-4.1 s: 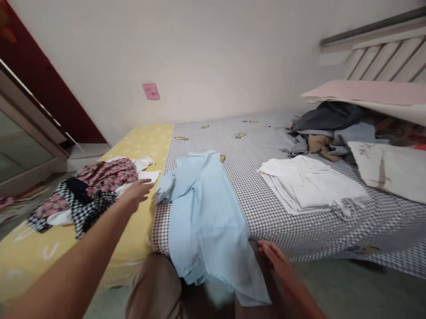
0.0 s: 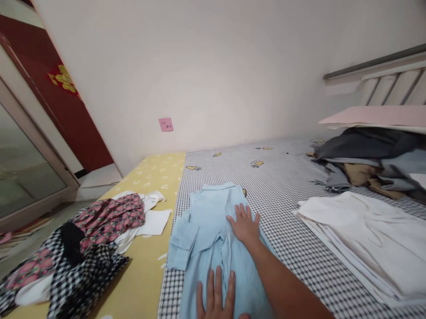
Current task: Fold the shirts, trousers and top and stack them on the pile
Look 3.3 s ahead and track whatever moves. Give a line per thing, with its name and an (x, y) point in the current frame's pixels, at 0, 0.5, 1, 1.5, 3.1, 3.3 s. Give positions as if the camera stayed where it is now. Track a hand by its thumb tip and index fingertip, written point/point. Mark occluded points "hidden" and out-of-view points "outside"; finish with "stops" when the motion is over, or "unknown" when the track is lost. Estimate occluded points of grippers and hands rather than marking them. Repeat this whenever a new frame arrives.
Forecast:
light blue shirt: (223, 264) (223, 264) (223, 264) (236, 285) (226, 267) (226, 267)
left hand: (239, 303)/(231, 275) (238, 300)/(234, 274) (240, 300)/(233, 271) (242, 300)/(232, 270) (232, 296)/(230, 272) (235, 297)/(233, 273)
right hand: (230, 215)/(237, 206) (252, 243)/(255, 228) outside/(305, 311) outside (235, 217)/(239, 207) (245, 238)/(246, 223)

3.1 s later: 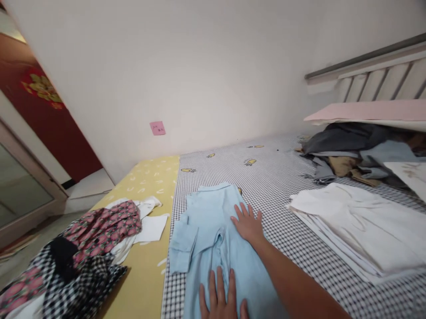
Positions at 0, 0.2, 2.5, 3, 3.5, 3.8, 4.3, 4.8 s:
light blue shirt: (221, 261) (221, 261) (226, 260) (228, 263) (234, 252) (236, 250) (232, 251) (234, 265)
left hand: (232, 293)/(230, 269) (235, 293)/(232, 269) (221, 271)/(236, 243) (210, 264)/(206, 243) (219, 265)/(220, 244) (223, 269)/(223, 246) (224, 266)/(221, 247) (218, 267)/(215, 247)
right hand: (231, 215)/(235, 205) (242, 235)/(242, 220) (232, 254)/(230, 242) unknown

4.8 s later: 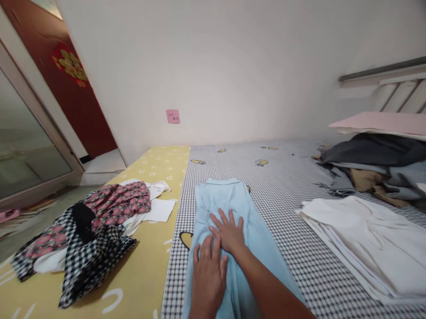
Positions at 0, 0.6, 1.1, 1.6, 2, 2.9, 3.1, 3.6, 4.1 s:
light blue shirt: (232, 250) (232, 250) (232, 250) (231, 278) (235, 281) (240, 279) (244, 282) (242, 278) (243, 283)
left hand: (221, 257)/(220, 239) (222, 278)/(222, 256) outside outside outside outside outside outside outside
right hand: (211, 227)/(211, 215) (249, 283)/(237, 255) outside outside outside outside outside (234, 300)/(232, 287) (255, 295)/(242, 266)

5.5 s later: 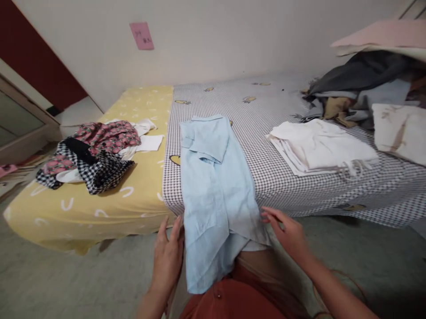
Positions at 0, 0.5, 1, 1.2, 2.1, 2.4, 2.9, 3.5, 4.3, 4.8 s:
light blue shirt: (216, 186) (215, 186) (212, 157) (210, 158) (210, 157) (209, 157) (206, 152) (206, 152) (206, 152) (209, 165)
left hand: (180, 235)/(180, 218) (198, 235)/(210, 231) unknown
right hand: (267, 217)/(257, 210) (254, 218)/(238, 220) (234, 163)/(230, 164) (232, 147)/(231, 148) (227, 142)/(231, 137) (230, 142)/(231, 131) (215, 145)/(211, 138) (208, 155)/(208, 148) (235, 176)/(222, 167) (242, 190)/(228, 185)

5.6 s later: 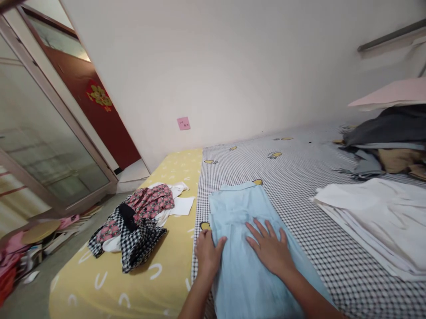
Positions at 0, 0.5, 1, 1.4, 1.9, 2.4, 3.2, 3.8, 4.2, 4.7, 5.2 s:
left hand: (218, 239)/(215, 235) (219, 228)/(218, 230) (223, 225)/(222, 223) (208, 218)/(213, 225) (219, 218)/(216, 219) (241, 249)/(240, 231) (218, 236)/(214, 237) (207, 226)/(209, 229) (219, 224)/(222, 224) (207, 220)/(205, 215) (240, 232)/(241, 219)

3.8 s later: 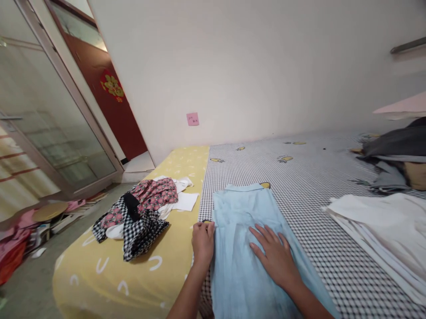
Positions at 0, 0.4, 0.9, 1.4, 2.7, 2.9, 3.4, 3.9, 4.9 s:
left hand: (210, 224)/(211, 227) (223, 223)/(226, 223) (210, 218)/(208, 212) (243, 233)/(245, 220) (245, 234)/(245, 220) (245, 233)/(245, 220) (246, 233)/(245, 220) (246, 231)/(242, 219) (233, 219)/(232, 209)
right hand: (251, 243)/(250, 229) (251, 243)/(249, 229) (252, 242)/(249, 229) (251, 241)/(250, 226) (256, 235)/(249, 221) (253, 231)/(249, 219) (254, 227)/(255, 216) (256, 226)/(258, 214) (255, 231)/(253, 219)

